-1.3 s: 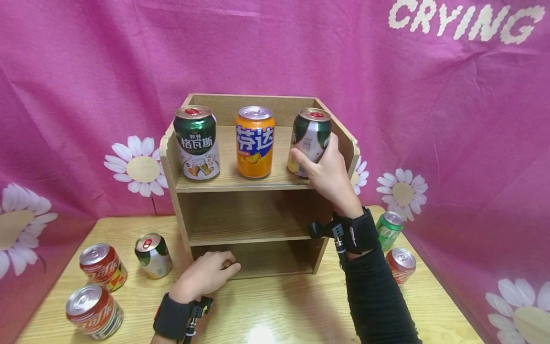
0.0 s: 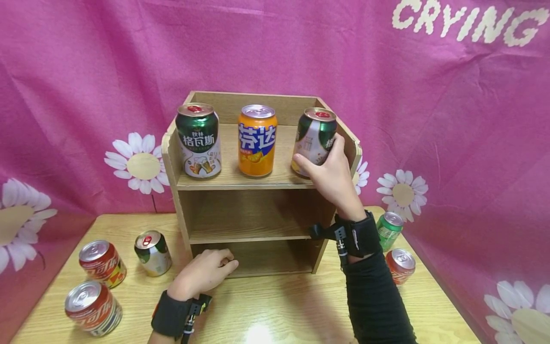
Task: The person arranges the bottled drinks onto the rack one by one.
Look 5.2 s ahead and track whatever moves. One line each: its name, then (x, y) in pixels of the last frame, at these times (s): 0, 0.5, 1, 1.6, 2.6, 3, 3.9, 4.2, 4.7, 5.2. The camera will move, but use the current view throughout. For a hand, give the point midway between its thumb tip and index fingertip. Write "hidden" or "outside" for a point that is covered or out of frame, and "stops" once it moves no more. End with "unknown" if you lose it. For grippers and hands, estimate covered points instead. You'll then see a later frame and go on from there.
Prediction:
right hand: (313, 146) (311, 149) (310, 150) (310, 148) (309, 149) (309, 151) (310, 151) (309, 150) (312, 149) (332, 184)

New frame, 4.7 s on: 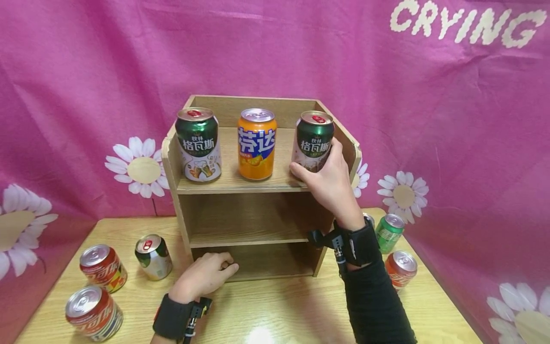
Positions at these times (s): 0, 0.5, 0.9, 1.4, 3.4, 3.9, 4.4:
red Coca-Cola can: (399, 269) (399, 269) (399, 269) (399, 269) hidden hidden (372, 258)
right hand: (311, 152) (332, 186) (362, 215) (385, 233) unknown

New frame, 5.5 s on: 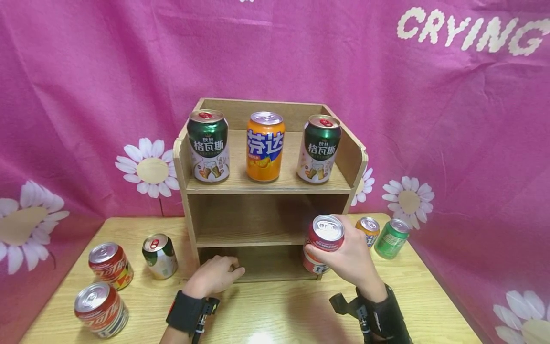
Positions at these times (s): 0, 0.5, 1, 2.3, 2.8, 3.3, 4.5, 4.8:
red Coca-Cola can: (323, 245) (294, 234) (279, 225) (268, 218) (261, 218) (255, 218) (225, 216) (224, 217)
right hand: (317, 231) (290, 220) (278, 212) (268, 210) (262, 214) (257, 215) (229, 214) (227, 214)

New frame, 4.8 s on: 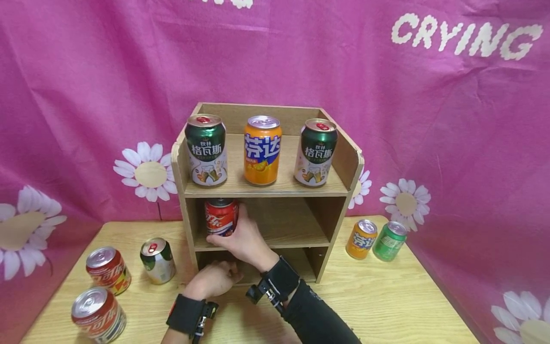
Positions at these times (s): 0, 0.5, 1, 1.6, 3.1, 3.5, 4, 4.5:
left hand: (244, 272) (240, 275) (237, 273) (230, 276) (202, 266) stops

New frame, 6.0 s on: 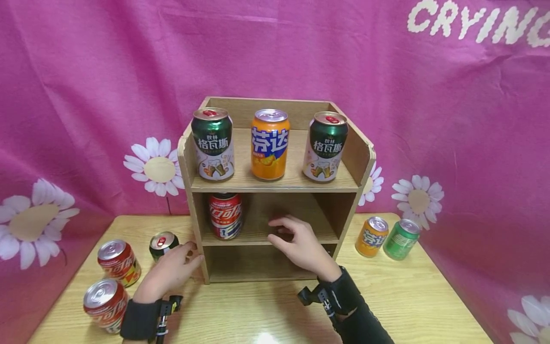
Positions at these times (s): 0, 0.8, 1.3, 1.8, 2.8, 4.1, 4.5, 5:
green and white kvass can: (166, 251) (166, 251) (166, 251) (167, 252) (165, 242) (185, 244) (229, 255) (265, 239)
left hand: (209, 251) (195, 238) (179, 233) (175, 232) (173, 229) (198, 228) (244, 236) (277, 221)
right hand: (272, 229) (303, 265) (302, 269) (301, 266) (302, 266) (307, 264) (312, 270) (320, 274)

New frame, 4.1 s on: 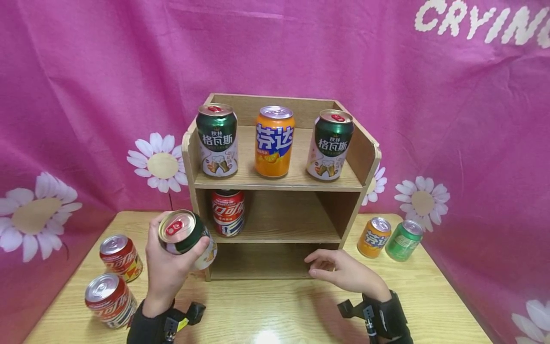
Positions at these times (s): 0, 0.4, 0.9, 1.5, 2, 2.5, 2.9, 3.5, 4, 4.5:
green and white kvass can: (188, 240) (232, 252) (268, 237) (276, 218) (276, 213) stops
left hand: (201, 224) (246, 234) (280, 219) (286, 199) (284, 190) (281, 203) stops
right hand: (309, 263) (314, 269) (322, 273) stops

